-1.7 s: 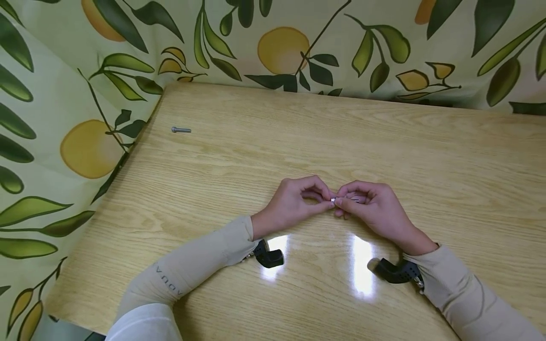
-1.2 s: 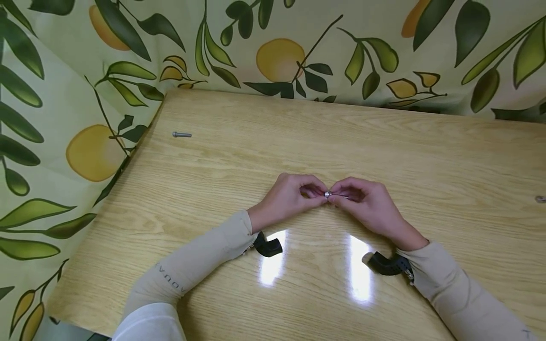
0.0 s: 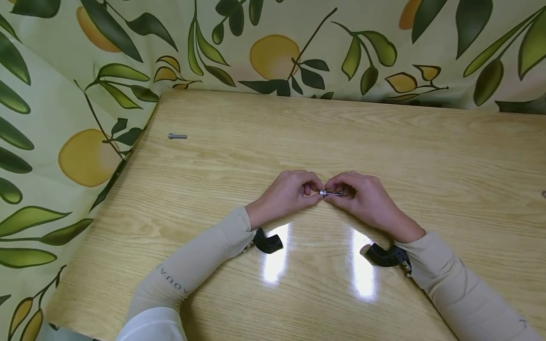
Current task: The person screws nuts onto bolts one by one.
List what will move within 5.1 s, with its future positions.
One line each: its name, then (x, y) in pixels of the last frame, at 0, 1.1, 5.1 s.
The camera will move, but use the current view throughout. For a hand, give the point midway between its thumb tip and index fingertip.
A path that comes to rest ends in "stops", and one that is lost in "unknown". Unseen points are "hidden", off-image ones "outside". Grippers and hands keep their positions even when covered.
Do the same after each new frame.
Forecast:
left hand: (326, 195) (275, 160) (178, 140)
right hand: (329, 194) (356, 179) unknown

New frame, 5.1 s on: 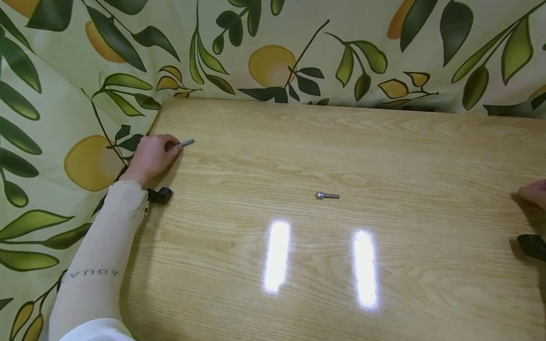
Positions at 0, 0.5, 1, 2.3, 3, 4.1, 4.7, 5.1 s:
silver socket-head bolt: (184, 144) (198, 140) (218, 138) (265, 145) (288, 150) (316, 158) (320, 161) (321, 163)
silver hex nut: hidden hidden hidden (409, 160) (377, 158) (349, 158) (339, 161) (336, 162)
left hand: (179, 145) (193, 142) (213, 139) (261, 145) (285, 151) (311, 160) (315, 163) (317, 165)

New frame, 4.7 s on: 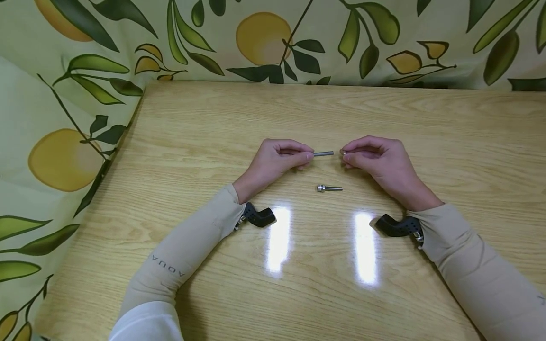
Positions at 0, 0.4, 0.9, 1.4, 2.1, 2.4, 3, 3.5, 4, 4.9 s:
silver socket-head bolt: (321, 153) (322, 156) (325, 156) (329, 155) (329, 159) stops
left hand: (316, 154) (317, 155) (320, 156) (325, 154) (325, 158) stops

